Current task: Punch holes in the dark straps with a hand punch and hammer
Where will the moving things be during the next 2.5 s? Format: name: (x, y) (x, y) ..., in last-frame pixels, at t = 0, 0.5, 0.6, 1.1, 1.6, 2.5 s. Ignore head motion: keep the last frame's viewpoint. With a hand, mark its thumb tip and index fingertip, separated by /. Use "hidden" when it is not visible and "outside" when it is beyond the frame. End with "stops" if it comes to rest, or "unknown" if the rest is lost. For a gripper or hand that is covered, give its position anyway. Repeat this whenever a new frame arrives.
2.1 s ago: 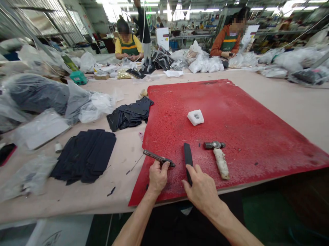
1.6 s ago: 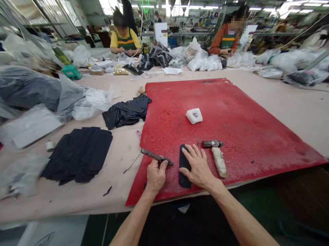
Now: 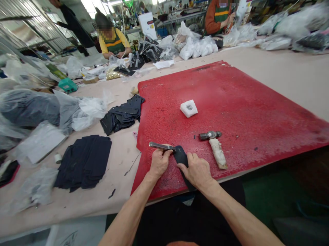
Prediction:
metal hand punch: (162, 146) (167, 145) (167, 144) (167, 148) stops
right hand: (180, 163)/(188, 160) (189, 193)/(186, 167) (188, 189)/(185, 168) (176, 190)/(179, 172) (176, 179)/(179, 161) unknown

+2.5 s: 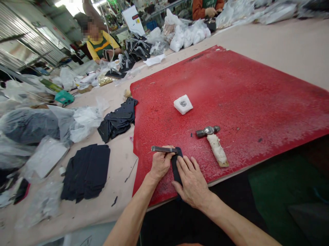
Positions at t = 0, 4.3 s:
left hand: (172, 152)/(175, 150) (178, 143)/(177, 139)

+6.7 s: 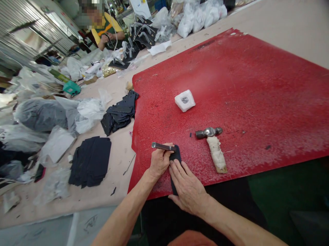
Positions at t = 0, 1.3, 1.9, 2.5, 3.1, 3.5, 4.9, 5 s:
metal hand punch: (163, 147) (166, 145) (166, 144) (172, 143) (169, 142) (166, 143) (172, 143) (172, 142)
hammer with cloth-wrapped handle: (215, 148) (215, 148) (215, 148) (214, 148) (209, 138) (224, 152) (173, 139) (177, 140)

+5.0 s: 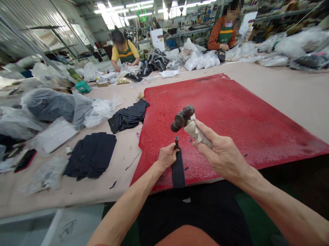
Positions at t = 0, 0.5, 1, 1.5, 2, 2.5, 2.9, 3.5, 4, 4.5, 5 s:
metal hand punch: (177, 143) (174, 142) (173, 143) (167, 143) stops
hammer with cloth-wrapped handle: (193, 130) (212, 145) (215, 150) stops
right hand: (198, 144)/(196, 122) (211, 148)/(212, 141) (178, 170)/(176, 159) (179, 168)/(177, 157) stops

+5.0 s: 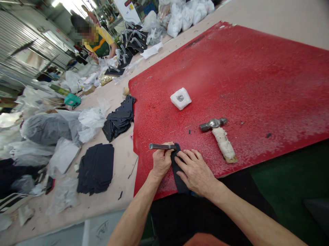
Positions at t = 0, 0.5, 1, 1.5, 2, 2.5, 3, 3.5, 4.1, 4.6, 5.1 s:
metal hand punch: (162, 146) (165, 144) (166, 143) (166, 143) (163, 144) (163, 145) (165, 146) (168, 146) (168, 144) (170, 141) (171, 144)
hammer with cloth-wrapped handle: (221, 139) (221, 139) (221, 139) (221, 139) (221, 139) (221, 139) (221, 139) (221, 139) (220, 137) (219, 138) (154, 157)
right hand: (178, 172)/(174, 159) (178, 172)/(174, 159) (183, 192)/(177, 173) (183, 191)/(177, 173) (183, 192)/(178, 173) (183, 191)/(179, 170) (182, 189)/(178, 171) (182, 188)/(177, 171) (216, 148)/(225, 136) (215, 142)/(213, 133) (172, 167)/(149, 138)

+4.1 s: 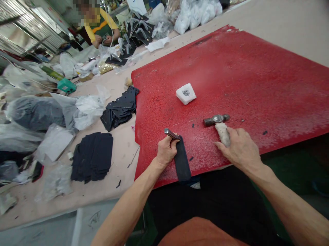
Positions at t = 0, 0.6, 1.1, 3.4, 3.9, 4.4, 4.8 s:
dark fabric strap: (182, 159) (182, 159) (182, 159) hidden hidden (175, 150) (180, 159)
metal hand punch: (172, 135) (175, 132) (175, 135) hidden hidden (163, 134) (152, 135)
hammer with cloth-wrapped handle: (222, 131) (223, 130) (176, 133) hidden hidden (218, 127) (218, 127)
right hand: (218, 141)/(227, 130) (220, 133)/(218, 126) (195, 141)/(176, 114) unknown

